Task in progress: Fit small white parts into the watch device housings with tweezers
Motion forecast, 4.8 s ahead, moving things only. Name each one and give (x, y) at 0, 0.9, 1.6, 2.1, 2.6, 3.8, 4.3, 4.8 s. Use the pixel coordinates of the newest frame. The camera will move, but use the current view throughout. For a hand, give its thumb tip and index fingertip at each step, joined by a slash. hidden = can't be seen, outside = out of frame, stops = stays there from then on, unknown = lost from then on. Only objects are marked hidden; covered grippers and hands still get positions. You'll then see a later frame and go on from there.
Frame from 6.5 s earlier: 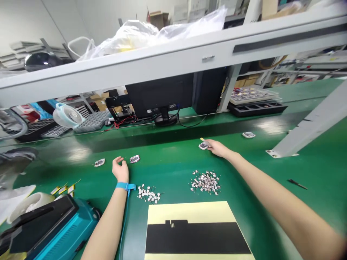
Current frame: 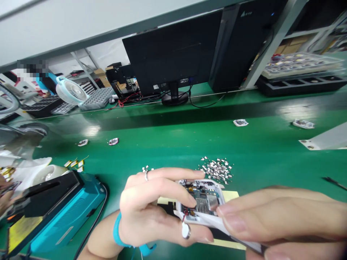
white watch housing: (200, 200) (202, 205) (198, 204) (196, 202) (152, 127) (136, 136) stops
left hand: (220, 244)/(195, 206) (213, 239)/(197, 204) (201, 234)/(195, 204) (199, 231)/(189, 199) (154, 134)/(151, 131) (187, 188)/(182, 133) (195, 218)/(189, 182) (208, 234)/(206, 200)

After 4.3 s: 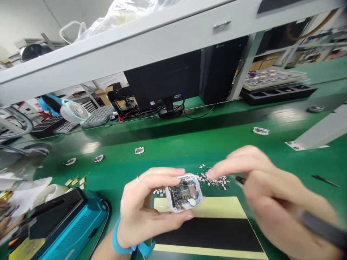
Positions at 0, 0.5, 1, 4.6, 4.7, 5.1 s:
white watch housing: (184, 193) (192, 199) (196, 211) (189, 210) stops
white-tipped metal tweezers: (282, 206) (269, 201) (255, 224) hidden hidden (234, 239)
left hand: (190, 213)/(181, 180) (201, 225)/(196, 195) (203, 248)/(199, 197) (204, 246)/(183, 215) stops
right hand: (253, 198)/(265, 215) (268, 233)/(239, 209) unknown

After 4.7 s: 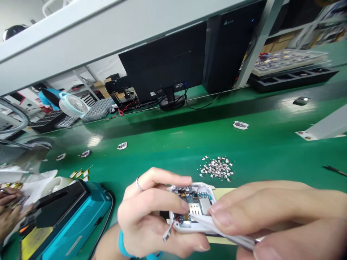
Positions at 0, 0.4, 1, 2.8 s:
left hand: (213, 250)/(187, 211) (213, 250)/(188, 211) (211, 245)/(186, 209) outside/(192, 206)

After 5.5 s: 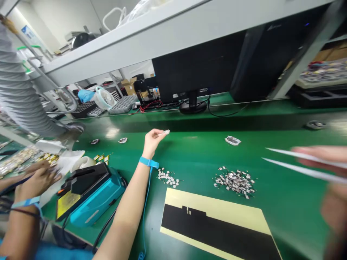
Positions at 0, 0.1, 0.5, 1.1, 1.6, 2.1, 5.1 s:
white watch housing: (165, 132) (163, 140) (160, 142) (163, 141) (169, 138) stops
white watch housing: (233, 140) (233, 140) (229, 140) (218, 137) (206, 169) (215, 191) (214, 200)
white-tipped metal tweezers: hidden hidden (240, 137) (235, 134) (274, 189) hidden (311, 232)
left hand: (166, 135)/(162, 135) (166, 139)/(161, 138) (162, 144)/(160, 137) (184, 140)/(183, 127) (214, 184)/(211, 148) (223, 214)/(224, 165) (223, 223)/(203, 227)

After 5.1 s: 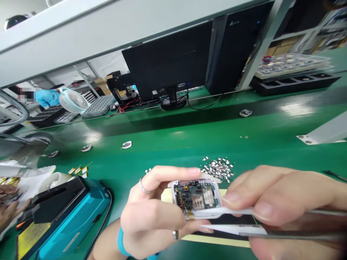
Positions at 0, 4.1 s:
left hand: (205, 226)/(185, 235) (202, 228)/(193, 201)

